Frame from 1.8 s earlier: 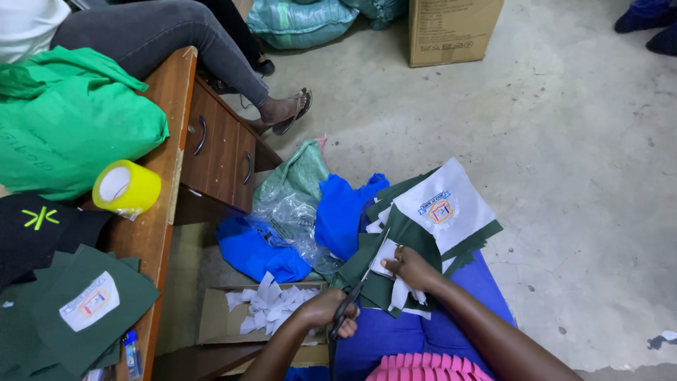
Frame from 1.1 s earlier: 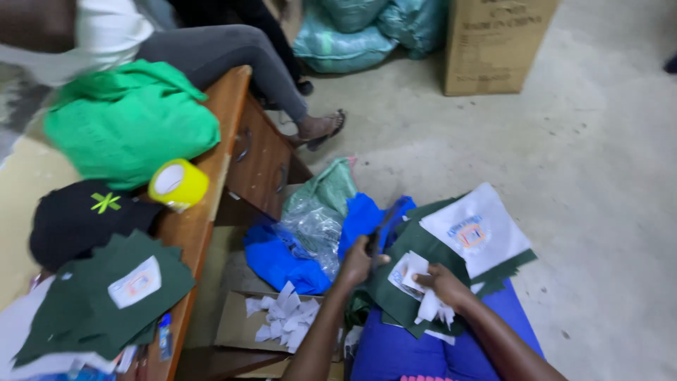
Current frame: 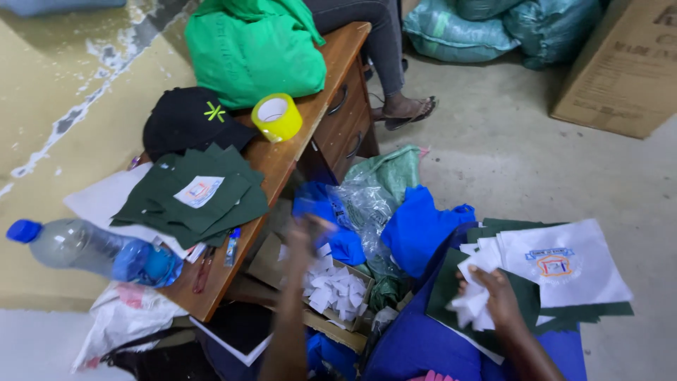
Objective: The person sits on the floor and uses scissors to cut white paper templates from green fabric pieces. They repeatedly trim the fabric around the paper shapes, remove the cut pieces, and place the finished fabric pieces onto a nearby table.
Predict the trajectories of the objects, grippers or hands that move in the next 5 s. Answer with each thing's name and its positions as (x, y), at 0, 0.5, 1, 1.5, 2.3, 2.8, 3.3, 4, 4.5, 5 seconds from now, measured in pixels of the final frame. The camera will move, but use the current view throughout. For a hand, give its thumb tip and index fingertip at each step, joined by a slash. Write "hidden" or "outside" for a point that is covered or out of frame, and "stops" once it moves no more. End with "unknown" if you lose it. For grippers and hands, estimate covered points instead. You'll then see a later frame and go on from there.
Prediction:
black-handled scissors: (299, 217) (398, 256) (296, 263) (307, 247) (463, 231) (407, 216) (491, 197) (449, 224) (459, 260) (500, 260)
green fabric piece with white-backed badge: (508, 302) (508, 302) (508, 302) (508, 302) (472, 300) (552, 247) (524, 266) (497, 307) (489, 299) (501, 304)
bunch of white paper scraps: (474, 296) (420, 296) (313, 266) hidden hidden hidden hidden hidden hidden hidden
left hand: (310, 221)/(324, 226) (421, 282)/(413, 275) (299, 267)/(293, 272) (321, 255)/(307, 262) (455, 242)/(450, 236) (425, 225)/(416, 225) (494, 220)/(477, 211) (452, 251)/(437, 245) (454, 286)/(443, 277) (488, 287)/(476, 282)
right hand: (471, 269)/(462, 272) (423, 274)/(417, 254) (432, 283)/(432, 264) (450, 277)/(443, 276) (497, 293)/(510, 282) (562, 287)/(561, 288) (568, 268)/(620, 258) (550, 306)/(584, 291) (493, 301)/(490, 303) (496, 304)/(489, 297)

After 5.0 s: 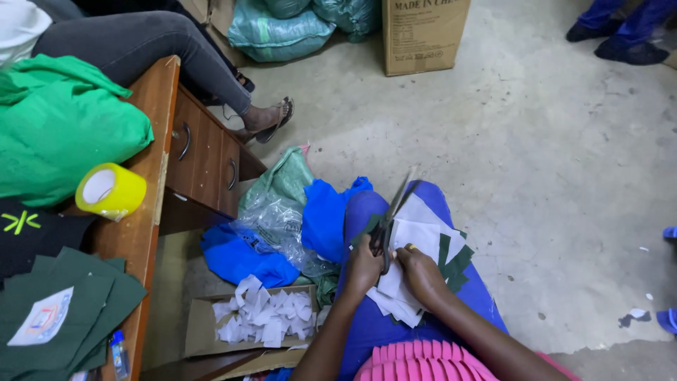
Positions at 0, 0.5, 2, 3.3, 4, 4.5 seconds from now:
black-handled scissors: (387, 222) (390, 226) (381, 197) (360, 244) (360, 245) (351, 293)
green fabric piece with white-backed badge: (405, 257) (397, 267) (394, 261) (403, 269) (402, 281) (395, 267)
white paper strip: hidden hidden (457, 264) (415, 301) (423, 307) (417, 305)
left hand: (389, 249)/(379, 250) (383, 249)/(374, 242) (376, 220)/(372, 214) (376, 260)/(370, 257) (375, 266)/(368, 262) (352, 324)/(354, 330)
right hand: (402, 260)/(395, 257) (396, 270)/(393, 263) (455, 245)/(451, 235) (368, 256)/(379, 268) (390, 268)/(406, 278) (382, 247)/(402, 256)

